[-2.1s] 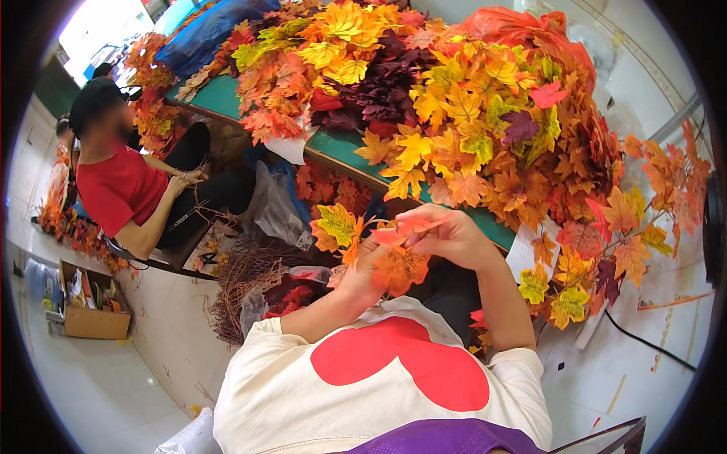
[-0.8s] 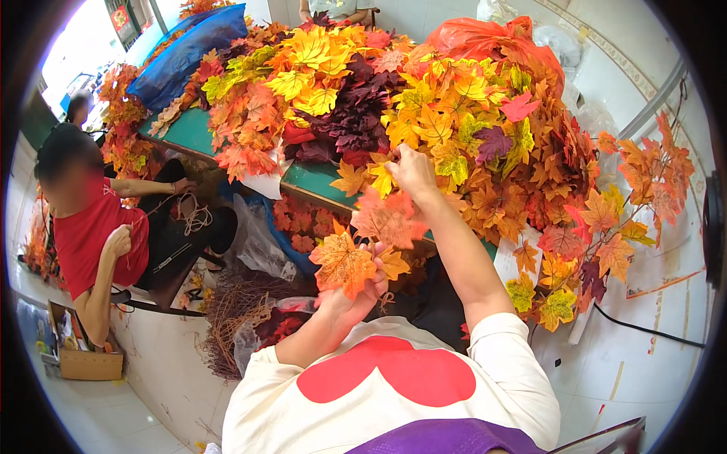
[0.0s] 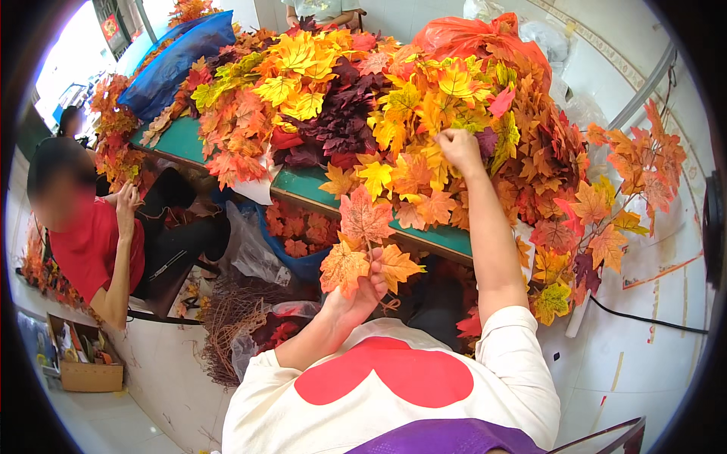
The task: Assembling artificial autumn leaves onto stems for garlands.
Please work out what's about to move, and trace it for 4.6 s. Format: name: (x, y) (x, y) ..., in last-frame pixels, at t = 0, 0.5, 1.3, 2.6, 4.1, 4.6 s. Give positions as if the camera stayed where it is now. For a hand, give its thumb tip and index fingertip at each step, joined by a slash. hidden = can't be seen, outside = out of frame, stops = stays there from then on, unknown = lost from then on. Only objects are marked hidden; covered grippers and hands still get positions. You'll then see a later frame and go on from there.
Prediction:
brown stem with autumn leaves: (366, 244) (391, 235) (393, 245) (406, 260) stops
yellow maple leaf sprig: (437, 123) (502, 106) (448, 270) (436, 291) (430, 294) (421, 291)
left hand: (364, 255)/(380, 252) (388, 241)/(401, 240) (391, 245)/(399, 240) (417, 256)/(410, 250) (426, 273)/(425, 267) (420, 267)/(423, 260)
right hand: (440, 139)/(442, 139) (479, 111)/(472, 107) (453, 258)/(454, 240) (430, 281)/(442, 254) (435, 280)/(441, 265) (432, 270)/(439, 253)

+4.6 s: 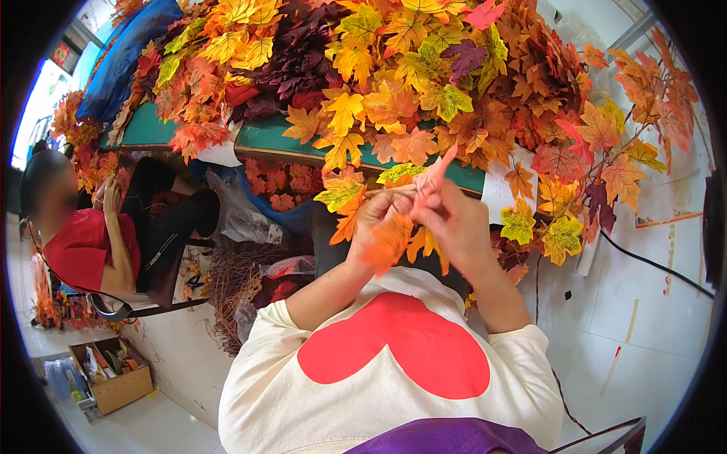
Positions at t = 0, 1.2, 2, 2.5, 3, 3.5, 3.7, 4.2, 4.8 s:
brown stem with autumn leaves: (392, 204) (374, 177) (358, 189) (359, 189) (353, 195) (355, 194) (358, 196) (350, 193) (358, 206)
yellow maple leaf sprig: (411, 236) (360, 190) (342, 207) (337, 204) (329, 208) (334, 211) (338, 211) (325, 211) (324, 207)
left hand: (407, 207)/(409, 199) (376, 209)/(387, 196) (352, 234)/(365, 215) (341, 217)/(354, 205) (339, 204)/(344, 203) (351, 203)/(345, 195) (356, 202)/(352, 196) (343, 204)/(353, 198) (363, 226)/(374, 218)
right hand: (420, 210)/(426, 189) (423, 166)/(401, 147) (366, 191)/(369, 190) (369, 185)/(364, 188) (367, 196)/(369, 192) (367, 197)/(372, 193) (371, 197)/(376, 193) (362, 192)/(356, 179) (349, 199)/(351, 191)

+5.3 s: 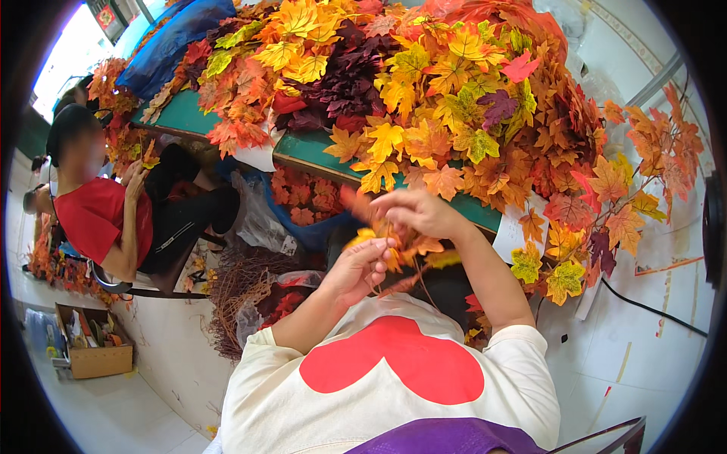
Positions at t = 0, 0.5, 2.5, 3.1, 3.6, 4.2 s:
brown stem with autumn leaves: (394, 238) (396, 213) (402, 213) (405, 213) (409, 217) (413, 220)
yellow maple leaf sprig: (369, 241) (369, 213) (389, 231) (392, 230) (397, 235) (394, 242)
orange maple leaf sprig: (427, 142) (431, 142) (441, 240) (444, 240) (444, 240) (456, 243)
left hand: (382, 243)/(392, 241) (385, 223)/(397, 221) (412, 233)/(419, 229) (413, 234)/(419, 228) (415, 243)/(420, 235) (414, 256)/(420, 238)
right hand: (393, 211)/(380, 205) (432, 146)/(445, 123) (438, 251)/(438, 237) (440, 252)/(443, 239) (436, 252)/(441, 244) (434, 255)/(439, 251)

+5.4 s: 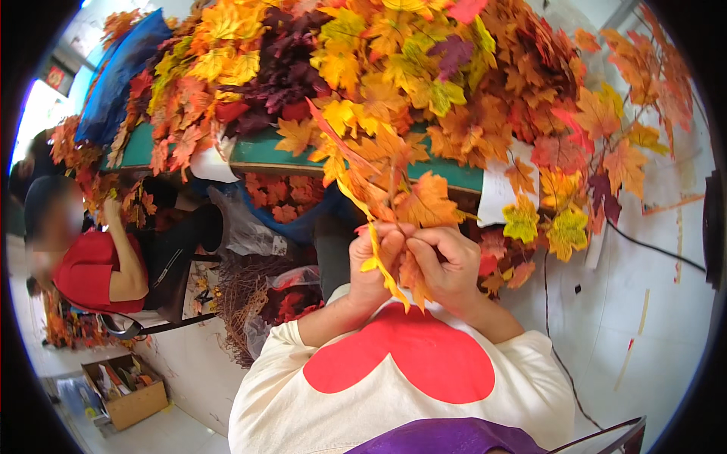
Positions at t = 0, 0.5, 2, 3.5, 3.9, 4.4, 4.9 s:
brown stem with autumn leaves: (389, 204) (392, 191) (390, 191) (388, 212) (404, 197) (400, 208) (403, 209)
yellow maple leaf sprig: (366, 233) (375, 221) (371, 185) (375, 210) (397, 189) (394, 201) (396, 202)
orange maple leaf sprig: (423, 233) (425, 228) (422, 209) hidden hidden hidden hidden
coral maple leaf sprig: hidden hidden hidden hidden (517, 125) (443, 232) (444, 233)
left hand: (393, 237)/(403, 229) (397, 237)/(400, 225) (356, 235)/(369, 230) (382, 227)/(390, 223) (389, 210)/(402, 204) (392, 218)/(407, 213) (398, 220)/(414, 215)
right hand: (413, 242)/(416, 239) (414, 236)/(415, 237) (395, 177)/(391, 180) (553, 142)/(560, 148) (540, 141)/(540, 137) (422, 235)/(428, 230) (424, 236)/(429, 230)

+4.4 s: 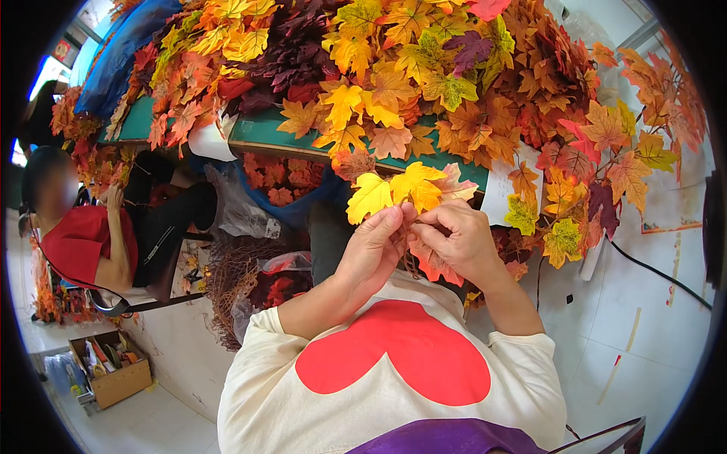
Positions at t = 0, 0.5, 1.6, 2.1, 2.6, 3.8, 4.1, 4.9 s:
brown stem with autumn leaves: (400, 199) (403, 200) (407, 205) (401, 204) (403, 211) (392, 215) (370, 205) (359, 182)
yellow maple leaf sprig: (394, 191) (396, 192) (397, 195) (388, 196) (393, 198) (371, 209) (355, 208) (342, 188)
coral maple leaf sprig: (443, 227) (444, 228) (445, 233) (427, 231) (425, 238) (444, 231) (417, 209) (411, 173)
left hand: (391, 208)/(406, 204) (397, 211)/(414, 207) (402, 222)/(414, 216) (394, 216)/(411, 209) (397, 228)/(394, 227) (398, 233)/(414, 233) (392, 232)/(405, 230) (384, 204)/(399, 202)
right hand: (421, 228)/(427, 223) (423, 230)/(429, 224) (420, 229)/(419, 227) (407, 231)/(407, 230) (408, 238)/(413, 233) (423, 205)/(422, 209) (431, 201)/(422, 184) (453, 82)/(452, 73)

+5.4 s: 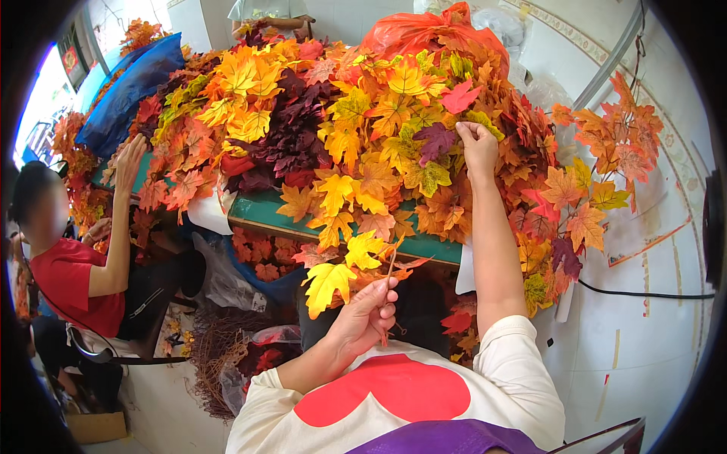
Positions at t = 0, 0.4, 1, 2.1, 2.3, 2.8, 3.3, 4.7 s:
brown stem with autumn leaves: (358, 263) (364, 267) (366, 273) (359, 292) (353, 291) (342, 279) (339, 283) (346, 294)
yellow maple leaf sprig: (345, 268) (350, 269) (351, 275) (340, 296) (334, 297) (329, 297) (326, 301) (336, 312)
coral maple leaf sprig: (403, 255) (409, 257) (407, 262) (395, 284) (389, 280) (368, 250) (364, 250) (376, 266)
red and purple leaf sprig: (448, 119) (449, 121) (428, 150) (470, 210) (471, 268) (406, 328) (403, 330) (403, 324)
left hand: (380, 283)/(393, 282) (381, 284)/(393, 282) (377, 289)/(387, 287) (369, 337)/(375, 332) (365, 333)/(372, 328) (382, 303)/(386, 298) (383, 308)/(385, 302) (392, 319)/(393, 306)
right hand: (460, 125)/(463, 127) (465, 126)/(462, 126) (439, 150)/(438, 151) (508, 182)/(501, 183) (488, 225)/(482, 224) (400, 319)/(404, 282) (396, 321)/(409, 279) (401, 314)/(402, 295)

